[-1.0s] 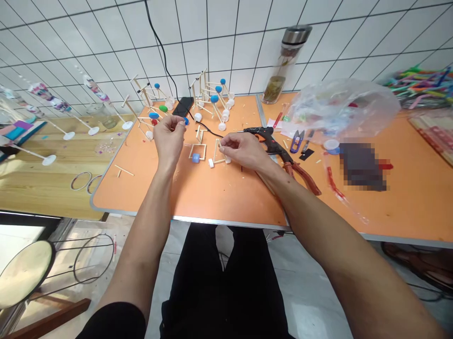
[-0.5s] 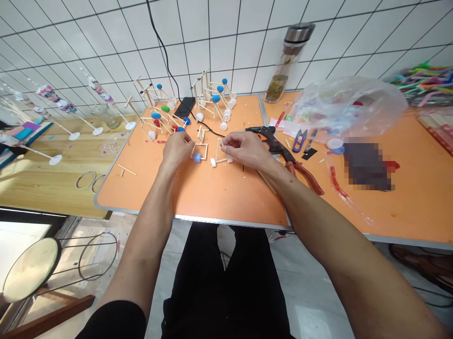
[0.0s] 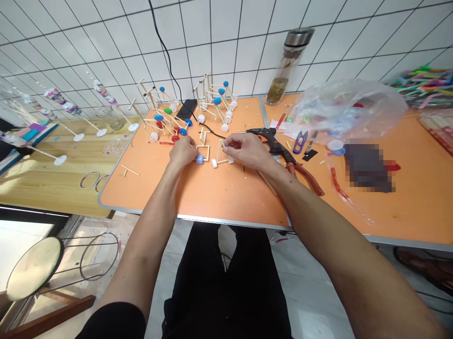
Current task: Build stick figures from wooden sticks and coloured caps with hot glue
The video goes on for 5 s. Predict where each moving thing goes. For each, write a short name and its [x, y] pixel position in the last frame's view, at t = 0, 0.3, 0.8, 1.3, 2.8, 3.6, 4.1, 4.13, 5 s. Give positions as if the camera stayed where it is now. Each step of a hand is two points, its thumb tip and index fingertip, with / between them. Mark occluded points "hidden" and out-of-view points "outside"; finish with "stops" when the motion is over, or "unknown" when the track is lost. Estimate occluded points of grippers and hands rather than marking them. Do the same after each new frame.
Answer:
wooden stick frame with blue cap: [203, 150] [203, 148] [203, 147] [198, 141] [196, 134] [204, 133] stops
left hand: [194, 153]/[195, 148] [195, 151]/[196, 140] [202, 148]/[200, 144] [201, 138]/[198, 137] [197, 132]/[194, 130] [203, 133]/[199, 131] stops

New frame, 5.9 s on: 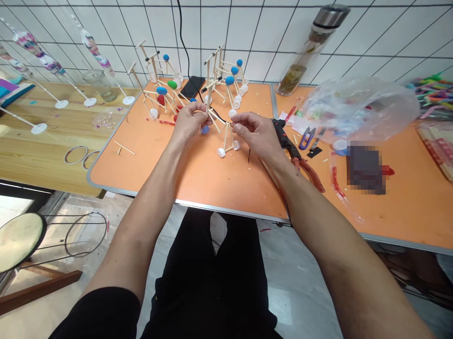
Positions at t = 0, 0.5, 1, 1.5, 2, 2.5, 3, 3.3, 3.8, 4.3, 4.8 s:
right hand: [228, 126]/[229, 123] [220, 127]/[223, 124] [221, 129]/[222, 126] [224, 129]/[225, 125] [222, 130]/[224, 127] [222, 131]/[225, 127] [221, 130]/[226, 125] [222, 128]/[224, 124] [221, 127]/[224, 126] [220, 130]/[223, 123] [216, 132]/[220, 126]

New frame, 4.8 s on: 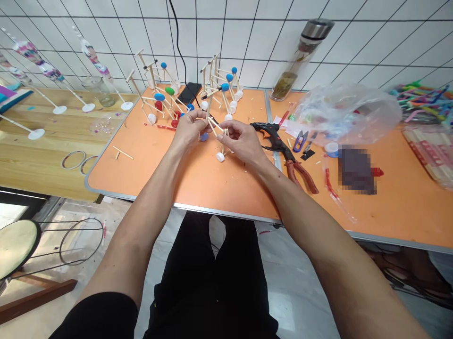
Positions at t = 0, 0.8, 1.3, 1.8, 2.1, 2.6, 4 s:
left hand: [209, 124]/[208, 119] [208, 129]/[207, 119] [192, 122]/[187, 117] [220, 134]/[215, 138] [224, 122]/[219, 132] [222, 118]/[218, 124] [224, 131]/[216, 127]

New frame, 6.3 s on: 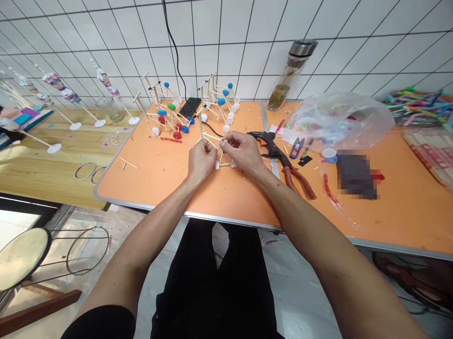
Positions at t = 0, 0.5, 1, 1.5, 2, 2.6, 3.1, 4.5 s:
wooden stick frame with blue cap: [208, 137] [221, 135] [208, 135] stops

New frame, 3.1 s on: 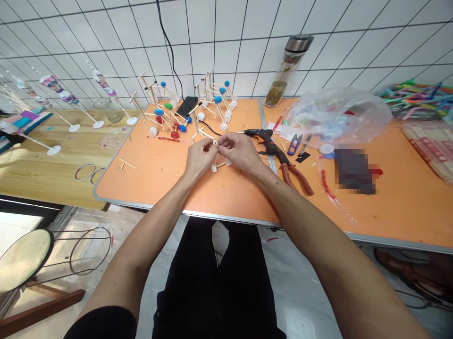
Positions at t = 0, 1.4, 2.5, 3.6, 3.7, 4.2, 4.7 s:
left hand: [215, 146]/[214, 152] [213, 148]/[222, 146] stops
right hand: [215, 148]/[216, 148] [216, 149]/[212, 146] [218, 147]/[211, 140] stops

